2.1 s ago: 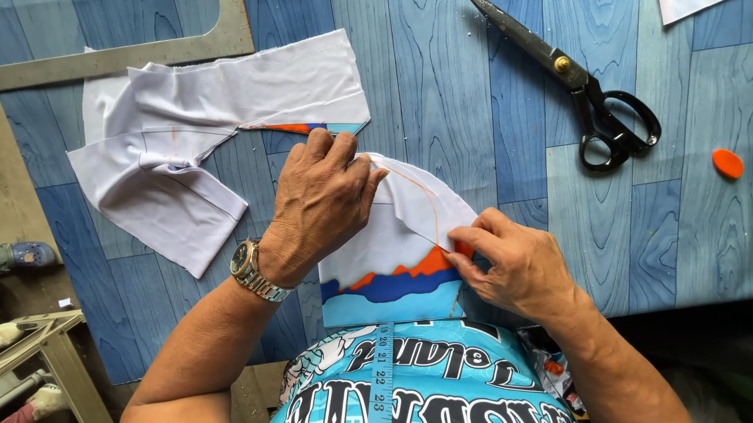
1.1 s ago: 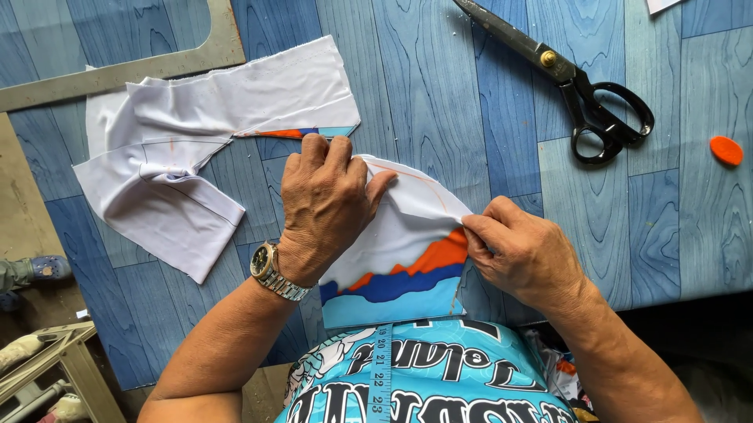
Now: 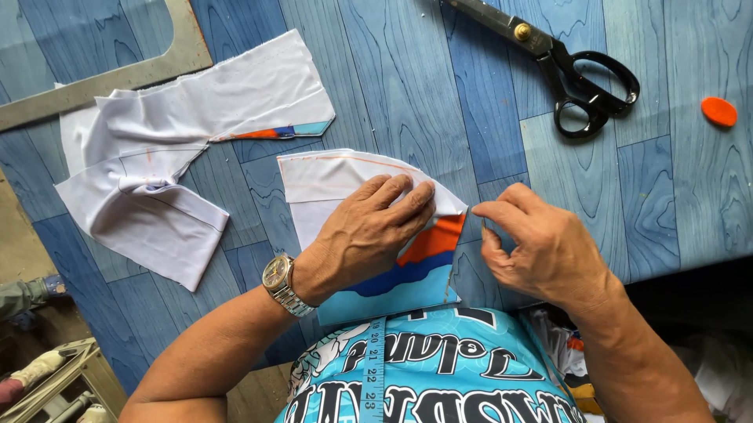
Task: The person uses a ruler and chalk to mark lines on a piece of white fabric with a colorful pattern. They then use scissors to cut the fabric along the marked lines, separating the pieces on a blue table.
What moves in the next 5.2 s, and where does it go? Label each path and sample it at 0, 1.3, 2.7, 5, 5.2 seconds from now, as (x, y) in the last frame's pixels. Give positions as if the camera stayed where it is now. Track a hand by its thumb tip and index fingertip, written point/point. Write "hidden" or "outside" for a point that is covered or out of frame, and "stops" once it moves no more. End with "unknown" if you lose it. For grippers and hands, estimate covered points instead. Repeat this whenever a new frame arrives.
black tailor's scissors: (534, 40) (534, 40) (556, 95) (541, 188) (574, 266)
left hand: (412, 213)/(433, 202) (410, 218)/(439, 209) (426, 243)/(443, 213) (428, 247)/(437, 225) (433, 250)/(446, 221)
right hand: (483, 225)/(474, 215) (497, 219)/(464, 218) (556, 176)/(573, 157) (543, 203)/(543, 215) (614, 302)/(603, 316)

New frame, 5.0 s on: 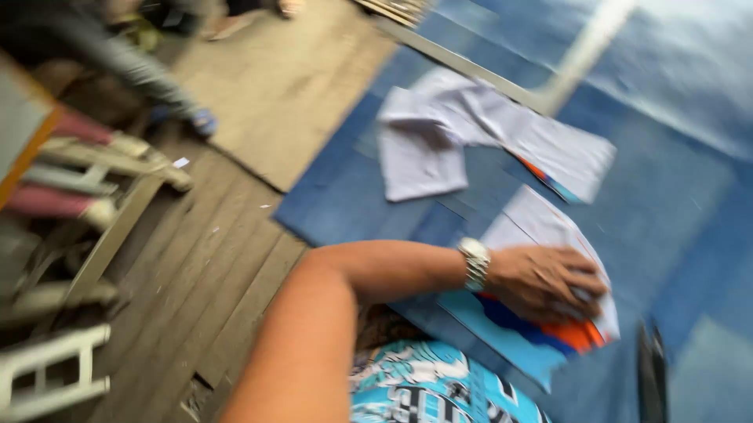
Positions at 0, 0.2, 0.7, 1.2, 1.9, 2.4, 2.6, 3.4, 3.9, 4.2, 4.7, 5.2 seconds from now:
black tailor's scissors: (652, 382) outside outside outside outside outside outside outside outside outside (622, 421) (618, 419)
curved white fabric strip with chalk line: (562, 241) (579, 238) (592, 248) (591, 245) (593, 244) (591, 242) (591, 242) (590, 238) (592, 236) (593, 234) (588, 232) (582, 232)
left hand: (574, 321)/(596, 314) (581, 325)/(607, 317) (577, 325)/(612, 317) (578, 334)/(613, 314) (579, 336)/(616, 314) (577, 334)/(617, 313) (576, 333)/(616, 312) stops
right hand: (645, 393)/(631, 405) outside outside outside outside outside outside outside outside outside outside outside

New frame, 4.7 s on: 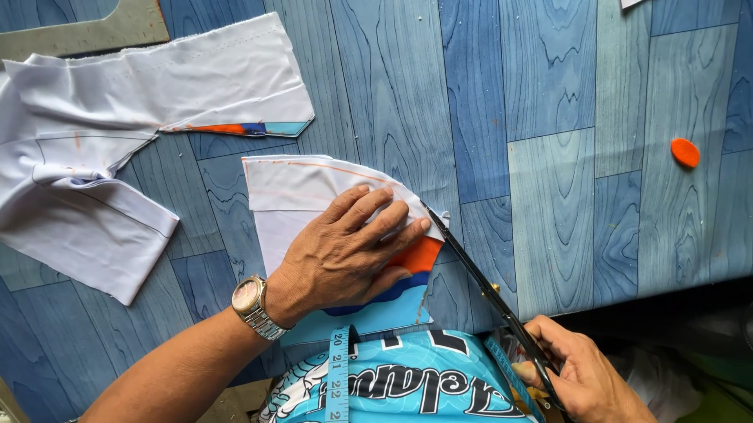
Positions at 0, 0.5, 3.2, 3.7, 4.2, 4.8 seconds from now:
white fabric piece with orange and blue pattern: (340, 250) (340, 249) (346, 258) (346, 258) (356, 261) (371, 204)
curved white fabric strip with chalk line: (332, 182) (330, 182) (320, 221) stops
tiny white fabric trimming: (442, 219) (442, 219) (247, 327) (203, 317) hidden hidden
left hand: (412, 270)/(425, 219) (410, 271)/(425, 220) (231, 341)/(222, 355) (190, 332)/(186, 342) (325, 392)/(327, 369) (339, 363)/(348, 328)

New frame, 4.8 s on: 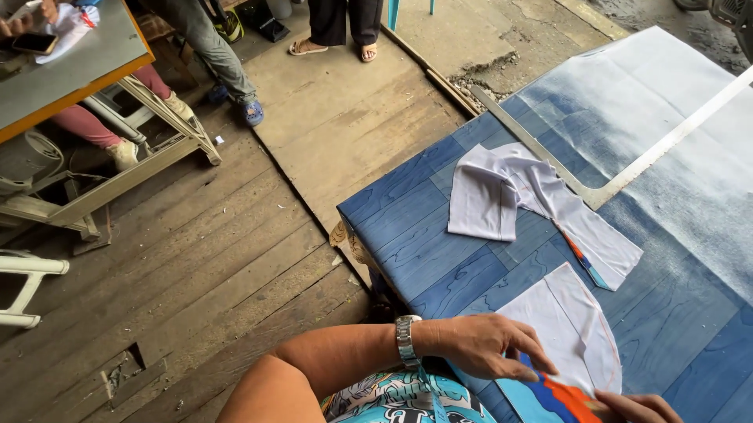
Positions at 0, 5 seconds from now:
white fabric piece with orange and blue pattern: (555, 355) (547, 342)
left hand: (534, 376)/(553, 370) (468, 268)/(472, 263)

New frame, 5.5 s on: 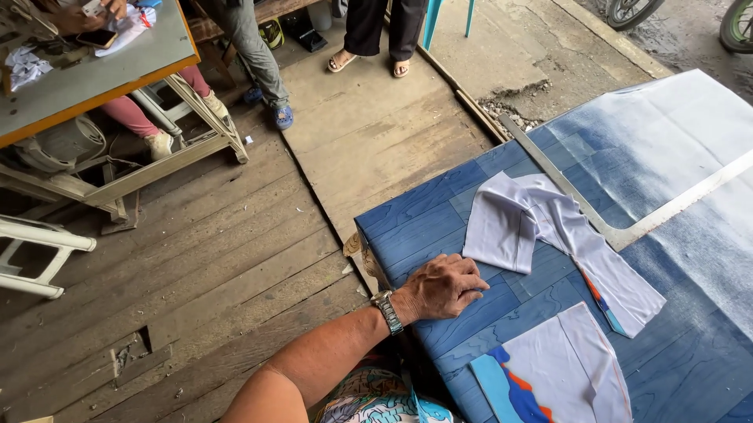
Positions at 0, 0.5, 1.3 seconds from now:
white fabric piece with orange and blue pattern: (553, 376) (553, 376) (612, 403)
curved white fabric strip with chalk line: (600, 355) (600, 355) outside
left hand: (481, 292)/(484, 287) (477, 297)/(480, 292) (555, 393)/(572, 384)

